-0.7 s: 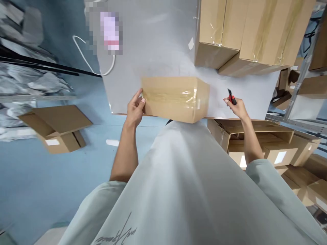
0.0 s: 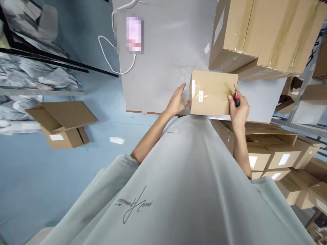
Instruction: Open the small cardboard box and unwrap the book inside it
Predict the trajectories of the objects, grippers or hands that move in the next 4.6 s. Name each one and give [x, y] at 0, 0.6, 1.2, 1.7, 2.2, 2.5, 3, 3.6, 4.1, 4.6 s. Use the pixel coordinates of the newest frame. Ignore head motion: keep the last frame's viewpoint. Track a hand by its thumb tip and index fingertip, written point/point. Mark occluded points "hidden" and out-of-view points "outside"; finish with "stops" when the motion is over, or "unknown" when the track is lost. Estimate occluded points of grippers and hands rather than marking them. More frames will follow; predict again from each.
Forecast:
small cardboard box: [213, 93] [212, 98] [210, 97] [210, 95] [209, 95] [209, 96] [210, 96] [208, 96] stops
red and black utility knife: [237, 98] [236, 101] [236, 101] [196, 101] [193, 100] [194, 110] [244, 106] [232, 113] [233, 103] [229, 102]
left hand: [192, 101]/[186, 83] [194, 105]/[194, 78] [190, 85]/[191, 81] [192, 85]/[191, 80] [192, 84]/[191, 80] [192, 84]/[192, 81] [192, 82]/[190, 78] [219, 94]/[219, 84] [224, 103]/[224, 98] [227, 104]/[226, 98]
right hand: [231, 96]/[235, 91] [231, 99]/[236, 91] [230, 101]/[240, 93] [192, 103]/[196, 94] [189, 101]/[195, 96] [191, 112]/[194, 111] [232, 107]/[235, 111] [227, 108]/[224, 112] [231, 107]/[232, 97] [229, 104]/[229, 94]

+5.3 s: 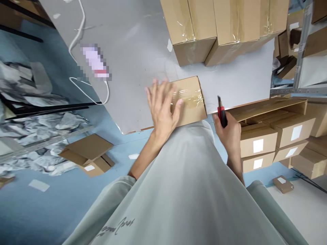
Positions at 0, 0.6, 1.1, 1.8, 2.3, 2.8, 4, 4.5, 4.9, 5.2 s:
small cardboard box: [182, 102] [159, 107] [180, 98] [170, 102] [171, 101] [175, 100] [165, 103] [187, 98] [180, 102] [181, 102]
red and black utility knife: [222, 112] [216, 97] [212, 86] [164, 107] [161, 107] [189, 96] [205, 92] [213, 94] [201, 103] [169, 116]
left hand: [184, 103]/[179, 86] [122, 115]/[121, 106] [148, 103]/[155, 95] [160, 118]/[155, 99] [160, 118]/[155, 99] [159, 117]/[153, 98] [134, 108]/[134, 102] [157, 94]/[159, 86] [159, 98]/[157, 87] [159, 97]/[157, 88]

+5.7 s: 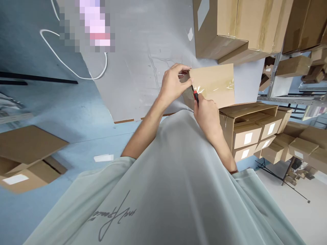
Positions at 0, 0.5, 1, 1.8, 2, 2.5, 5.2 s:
small cardboard box: [211, 88] [214, 90] [225, 86] [222, 84] [222, 84] [221, 84] [199, 84]
red and black utility knife: [196, 96] [231, 103] [240, 98] [241, 89] [242, 88] [242, 84] [232, 87]
left hand: [193, 80]/[194, 73] [194, 80]/[193, 69] [225, 91]/[226, 80] [227, 94]/[226, 86] [227, 94]/[226, 86] [228, 93]/[225, 86] [161, 78]/[161, 79]
right hand: [200, 105]/[199, 102] [224, 105]/[223, 105] [230, 100]/[229, 104] [231, 93]/[227, 86] [229, 93]/[227, 85] [231, 89]/[227, 86] [228, 83]/[223, 85]

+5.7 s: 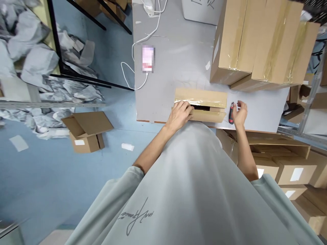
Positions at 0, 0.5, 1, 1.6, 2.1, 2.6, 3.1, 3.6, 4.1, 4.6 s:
small cardboard box: [200, 105] [201, 102] [202, 106] [200, 106] [205, 106] [204, 105] [180, 107] stops
red and black utility knife: [231, 113] [237, 119] stops
paperback book: hidden hidden hidden [220, 106] [225, 102] [215, 102] [212, 101] [221, 95] [211, 95] [210, 95]
translucent white wrapping sleeve: hidden hidden hidden [217, 105] [223, 100] [213, 101] [209, 97] [224, 88] [212, 90] [212, 90]
left hand: [192, 115]/[194, 109] [187, 124]/[190, 130] [198, 119]/[200, 113] [189, 117]/[181, 112] [229, 114]/[219, 111] [210, 107]/[209, 105] [200, 95]/[200, 92] [164, 80]/[153, 50] [195, 93]/[192, 82] [189, 93]/[192, 87]
right hand: [232, 105]/[234, 102] [222, 78]/[218, 78] [209, 101]/[203, 95] [226, 116]/[227, 114] [233, 113]/[230, 111] [226, 113]/[224, 110] [209, 113]/[210, 107] [219, 105]/[219, 100] [232, 98]/[224, 90] [216, 98]/[219, 96]

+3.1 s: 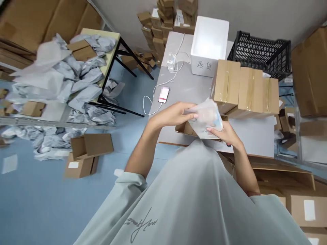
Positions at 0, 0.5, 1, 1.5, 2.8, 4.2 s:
paperback book: [207, 120] [213, 116] [207, 117] [206, 116] [208, 116] [205, 127]
translucent white wrapping sleeve: [205, 118] [215, 112] [208, 114] [208, 114] [210, 124] hidden
left hand: [199, 115]/[199, 114] [179, 107]/[174, 93] [196, 115]/[195, 109] [192, 115]/[195, 112] [201, 110]/[196, 109] [197, 138]/[201, 141]
right hand: [206, 129]/[207, 126] [212, 122]/[213, 121] [220, 118]/[216, 114] [211, 119]/[213, 118] [220, 121]/[215, 117] [214, 122]/[213, 125]

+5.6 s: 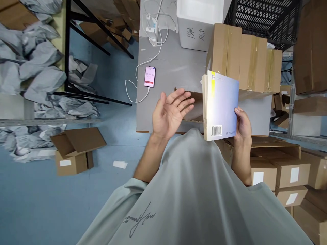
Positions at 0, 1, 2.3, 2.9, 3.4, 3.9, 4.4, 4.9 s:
paperback book: [222, 107] [233, 106] [225, 109] [225, 113] [225, 111] [225, 109] [228, 102] [226, 100]
translucent white wrapping sleeve: hidden [205, 112] [200, 111] [199, 121] [197, 121] [186, 115] [194, 106] [194, 116]
left hand: [163, 84]/[185, 91] [203, 109]/[206, 106] [208, 130]/[207, 123] [211, 139]/[208, 136] [204, 137]/[198, 130] [180, 117]/[182, 114] [200, 117]/[194, 113] [204, 115]/[198, 113]
right hand: [234, 108]/[228, 111] [245, 107]/[234, 107] [236, 115]/[233, 118] [237, 117]/[233, 119] [237, 116]/[232, 118] [240, 114]/[232, 114] [242, 110]/[233, 110] [236, 108]/[230, 110]

